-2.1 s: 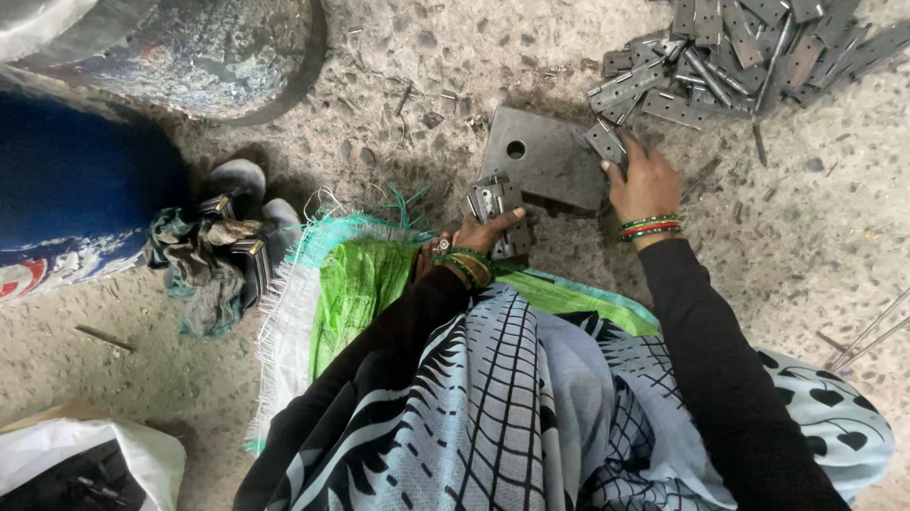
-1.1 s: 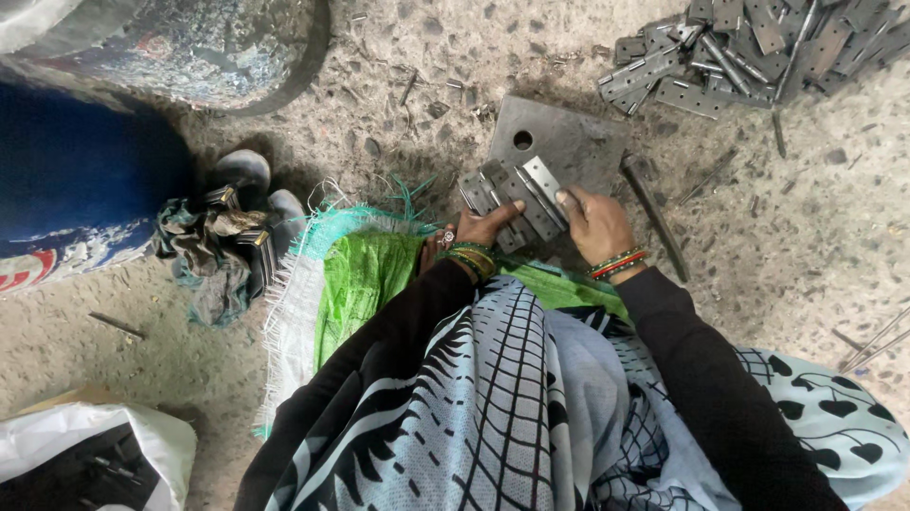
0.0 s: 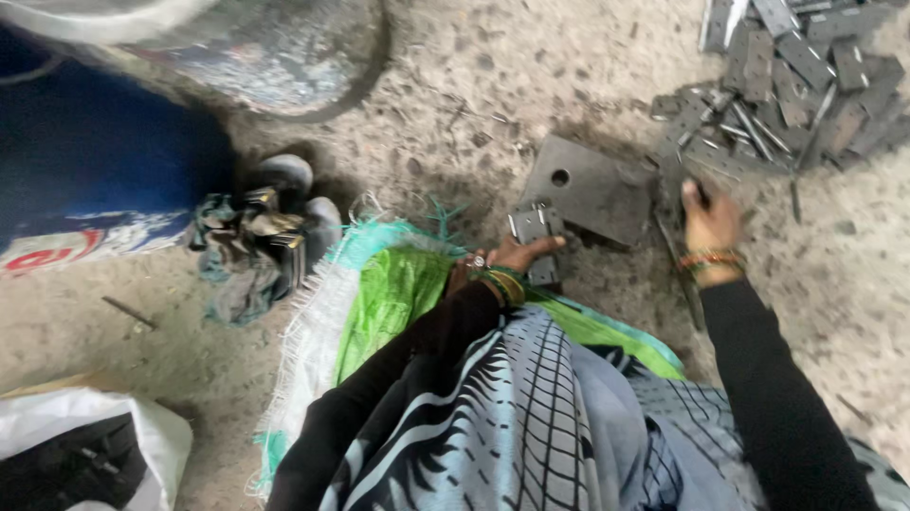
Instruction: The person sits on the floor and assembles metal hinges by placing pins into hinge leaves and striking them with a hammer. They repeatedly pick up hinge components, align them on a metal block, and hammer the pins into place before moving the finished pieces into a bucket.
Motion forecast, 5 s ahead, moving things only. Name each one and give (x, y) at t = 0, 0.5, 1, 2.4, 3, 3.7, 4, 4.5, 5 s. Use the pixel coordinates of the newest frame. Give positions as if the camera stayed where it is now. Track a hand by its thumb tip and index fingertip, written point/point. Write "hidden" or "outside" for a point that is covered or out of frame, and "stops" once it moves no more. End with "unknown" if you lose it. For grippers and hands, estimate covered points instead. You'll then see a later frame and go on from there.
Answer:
stack of metal hinges: (535, 241) (546, 259) (549, 250) (535, 260) (525, 251) (529, 254) (527, 251) (527, 248) (533, 255)
metal hinge: (674, 177) (640, 235) (583, 250) hidden hidden hidden hidden hidden hidden
metal hinge: hidden hidden hidden (709, 132) (722, 118) (622, 217) (637, 220) (633, 180) (624, 169)
left hand: (561, 243)/(525, 239) (571, 252)/(565, 249) (570, 243)/(555, 254) (525, 241)/(533, 243) (536, 248)/(535, 245) (541, 250)/(534, 243) (543, 243)/(540, 242) (542, 242)/(544, 241) (548, 245)/(531, 244)
right hand: (682, 182)/(694, 197) (653, 219)/(654, 235) (597, 257)/(619, 244) (672, 177)/(669, 143) (718, 121)/(725, 107) (622, 245)/(640, 222) (648, 230)/(659, 227) (647, 207)/(647, 224) (631, 188)/(650, 175)

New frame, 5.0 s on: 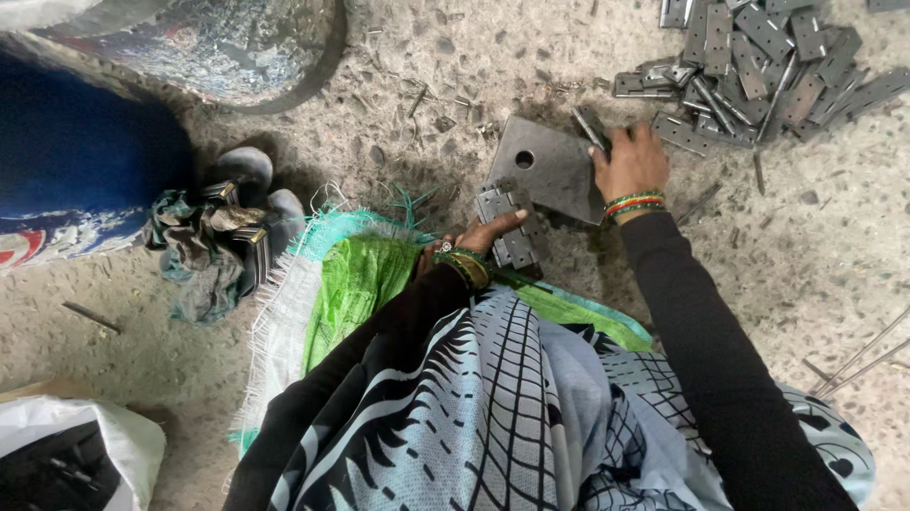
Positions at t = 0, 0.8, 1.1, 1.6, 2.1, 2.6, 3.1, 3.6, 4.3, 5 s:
stack of metal hinges: (505, 227) (505, 231) (510, 227) (502, 217) (499, 206) (583, 180) (573, 177) (565, 174) stops
metal striking rod: (649, 245) (649, 245) (649, 245) (649, 245) (649, 245) (639, 244) (822, 152) (785, 145) (575, 181) (591, 188)
metal hinge: (591, 132) (623, 155) (617, 167) (537, 209) (525, 200) hidden hidden hidden hidden hidden
left hand: (518, 215)/(504, 216) (520, 217)/(517, 212) (520, 220)/(497, 223) (515, 214)/(510, 206) (505, 208)/(508, 202) (588, 205)/(591, 158) (581, 205)/(584, 167) (574, 203)/(575, 164) (565, 191)/(573, 154) (572, 197)/(576, 160)
right hand: (600, 151)/(618, 136) (641, 161)/(618, 201) (617, 176)/(618, 204) (554, 236)/(554, 219) (522, 258)/(531, 220) (658, 264)/(666, 244) (771, 221)/(744, 212) (728, 241)/(770, 179) (588, 226)/(590, 188) (609, 224)/(611, 184)

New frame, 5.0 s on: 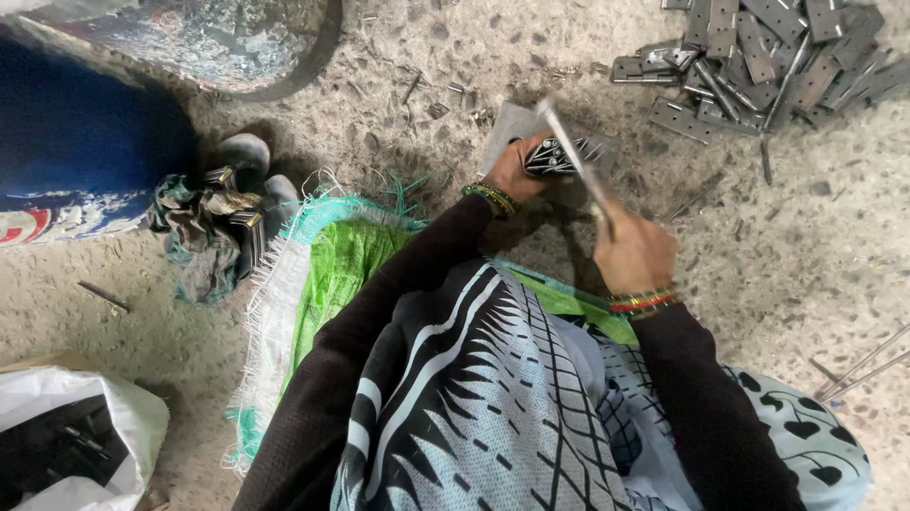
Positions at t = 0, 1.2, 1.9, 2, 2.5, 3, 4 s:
stack of metal hinges: (560, 156) (436, 166) outside outside hidden hidden hidden
metal striking rod: (579, 168) (719, 220) (668, 213) (667, 208) (662, 217) stops
metal hinge: hidden hidden hidden hidden hidden (680, 88) (519, 217)
left hand: (570, 181)/(575, 142) (436, 163)/(449, 162) outside outside (542, 236)/(545, 227) (534, 220)/(537, 215) (510, 191)/(507, 211)
right hand: (605, 207)/(608, 165) (708, 204)/(733, 227) (665, 240)/(685, 235) (669, 238)/(686, 231) (725, 68)/(773, 55) (673, 112)/(709, 115) (543, 218)/(560, 230)

